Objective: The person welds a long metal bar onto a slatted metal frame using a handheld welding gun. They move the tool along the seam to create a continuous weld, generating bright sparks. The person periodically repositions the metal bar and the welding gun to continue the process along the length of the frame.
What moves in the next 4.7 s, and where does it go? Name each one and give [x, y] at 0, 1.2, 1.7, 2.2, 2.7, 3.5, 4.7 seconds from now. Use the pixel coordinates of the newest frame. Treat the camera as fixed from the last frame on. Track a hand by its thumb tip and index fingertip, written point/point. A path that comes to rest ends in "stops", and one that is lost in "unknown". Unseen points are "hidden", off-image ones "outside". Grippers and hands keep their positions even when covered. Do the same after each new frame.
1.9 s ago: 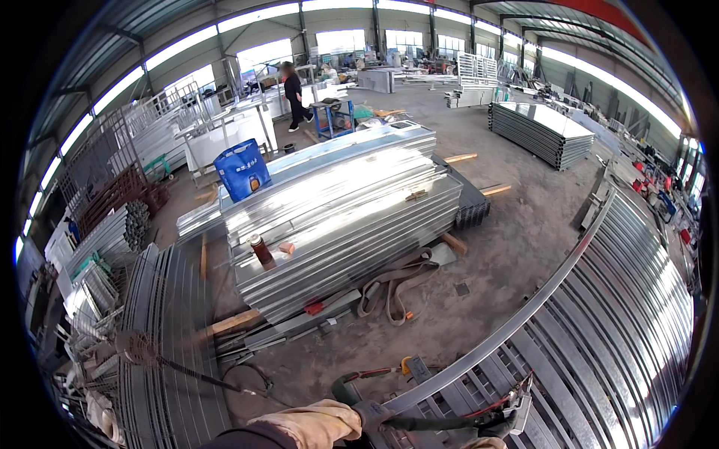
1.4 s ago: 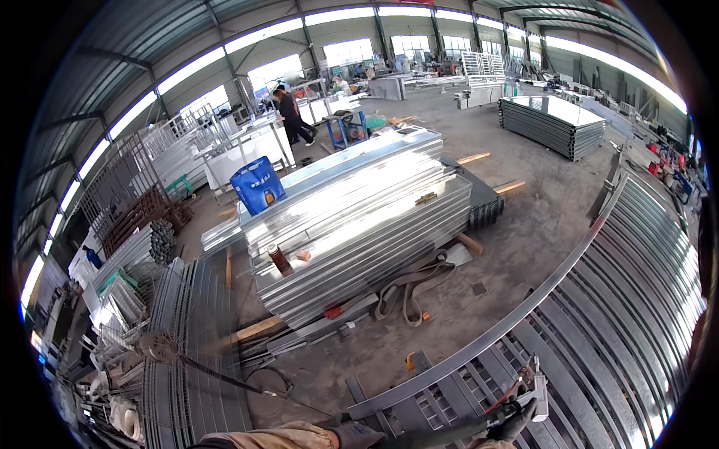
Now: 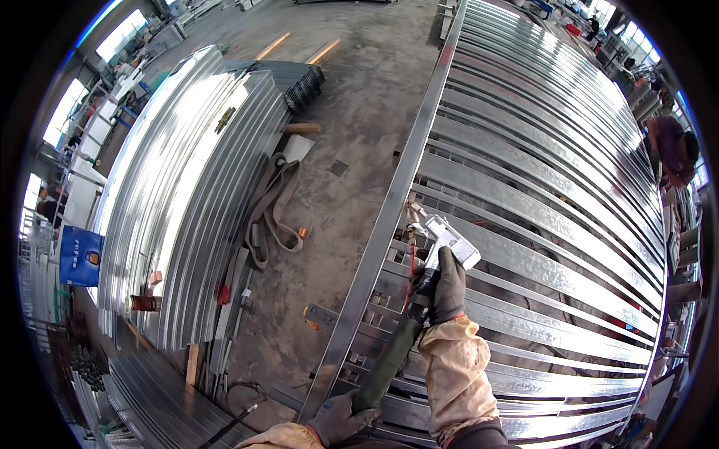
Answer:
handheld welding gun with green sleeved cable: [447, 244] [445, 244] [447, 246] [447, 250] [446, 254] [443, 254] [439, 261]
left hand: [377, 413]/[371, 404] [376, 413]/[372, 405] [379, 415]/[368, 406] [378, 416]/[368, 410] [373, 418]/[365, 411] [372, 419]/[365, 413] [363, 422]/[358, 417]
right hand: [444, 249]/[430, 249] [445, 246]/[429, 252] [444, 249]/[429, 254] [443, 251]/[428, 255] [440, 254]/[426, 254] [437, 256]/[423, 259] [432, 264]/[421, 266]

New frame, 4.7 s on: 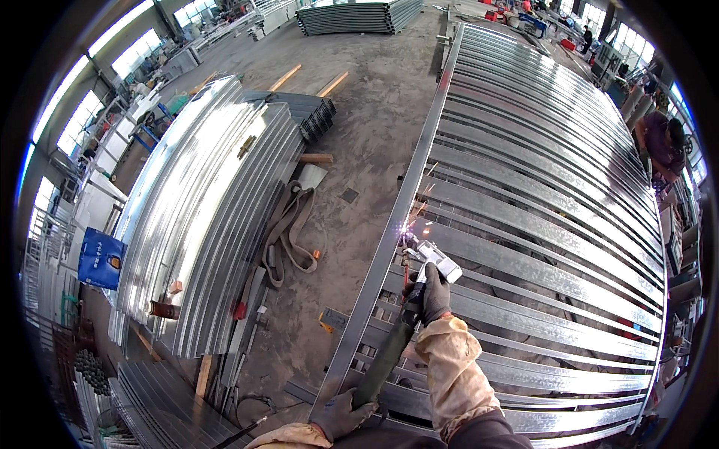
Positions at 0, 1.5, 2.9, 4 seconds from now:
handheld welding gun with green sleeved cable: [435, 262] [432, 269] [429, 284] [428, 287]
left hand: [371, 407]/[367, 404] [370, 414]/[365, 408] [362, 426]/[354, 412] [361, 429]/[354, 418]
right hand: [430, 264]/[421, 268] [427, 272]/[420, 274] [425, 285]/[412, 292] [423, 291]/[412, 294]

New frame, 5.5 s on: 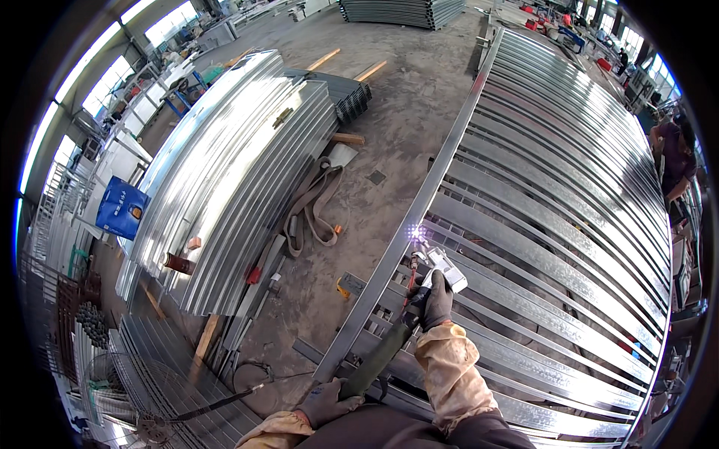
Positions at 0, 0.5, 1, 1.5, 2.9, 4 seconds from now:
handheld welding gun with green sleeved cable: [443, 268] [442, 271] [440, 273] [439, 274] [435, 280] [432, 288]
left hand: [359, 402]/[351, 390] [360, 404]/[352, 392] [359, 405]/[352, 396] [361, 406]/[355, 398] [352, 405]/[348, 394] [349, 415]/[344, 399]
right hand: [438, 270]/[426, 275] [436, 272]/[422, 278] [435, 273]/[421, 281] [432, 274]/[423, 277] [431, 276]/[418, 283] [427, 283]/[416, 286]

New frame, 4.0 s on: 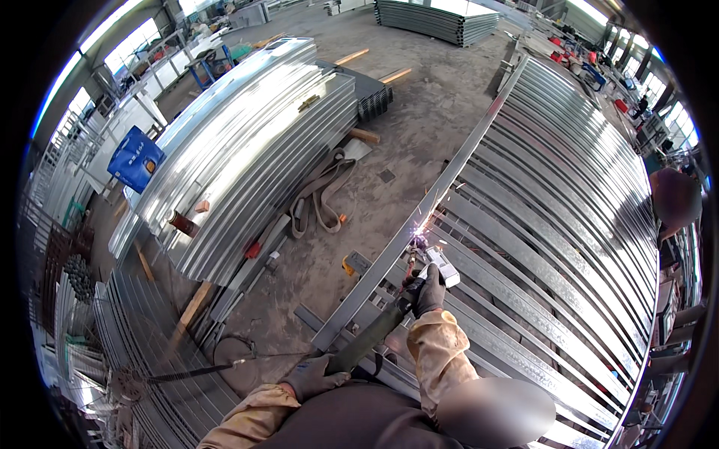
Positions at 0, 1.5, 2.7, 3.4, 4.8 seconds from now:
handheld welding gun with green sleeved cable: [438, 266] [433, 279] [428, 283] [427, 286] [424, 300]
left hand: [346, 378]/[341, 365] [337, 387]/[323, 372] [333, 393]/[321, 377] [331, 396]/[320, 378] [325, 407]/[315, 391]
right hand: [432, 264]/[421, 267] [427, 279]/[418, 279] [421, 283]/[408, 288] [420, 285]/[408, 289] [413, 299]/[400, 300]

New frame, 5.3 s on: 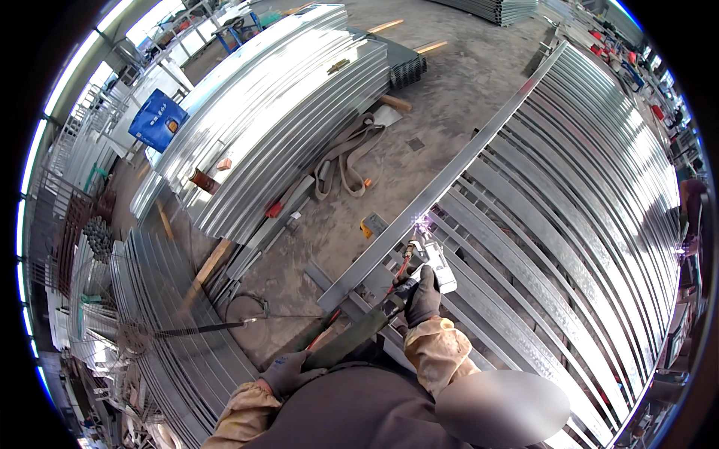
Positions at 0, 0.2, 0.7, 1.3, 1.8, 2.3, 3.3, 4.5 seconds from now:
handheld welding gun with green sleeved cable: [437, 267] [437, 267] [435, 268] [432, 272] [429, 275] [425, 278] [417, 285] [398, 312]
left hand: [324, 374]/[315, 358] [323, 375]/[317, 359] [322, 375]/[315, 360] [318, 379]/[311, 360] [314, 381]/[308, 363] [311, 384]/[306, 366] [305, 391]/[299, 370] [297, 409]/[295, 393]
right hand: [426, 265]/[414, 268] [427, 265]/[413, 268] [424, 267]/[410, 271] [421, 270]/[406, 274] [417, 274]/[403, 278] [414, 276]/[400, 281] [406, 285]/[391, 290] [402, 310]/[384, 304]

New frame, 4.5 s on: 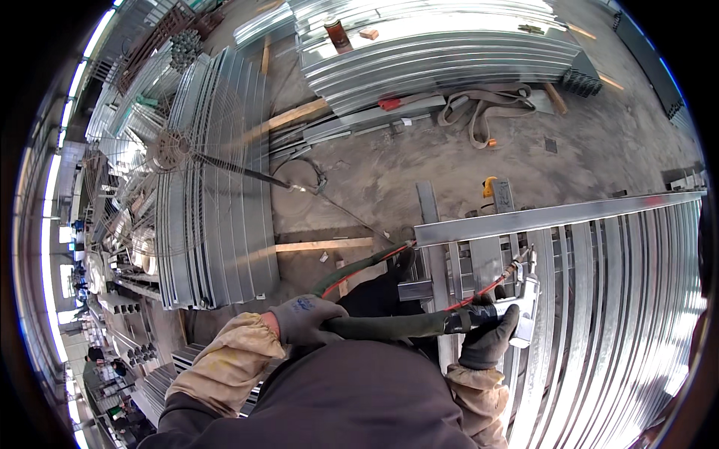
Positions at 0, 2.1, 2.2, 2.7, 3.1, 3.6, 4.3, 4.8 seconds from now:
handheld welding gun with green sleeved cable: [520, 311] [511, 299] [510, 299] [509, 300] stops
left hand: [339, 341]/[345, 320] [340, 318]/[346, 292] [340, 317]/[345, 293] [338, 316]/[343, 294] [336, 314]/[340, 290] stops
right hand: [517, 308]/[500, 287] [504, 291]/[493, 280] stops

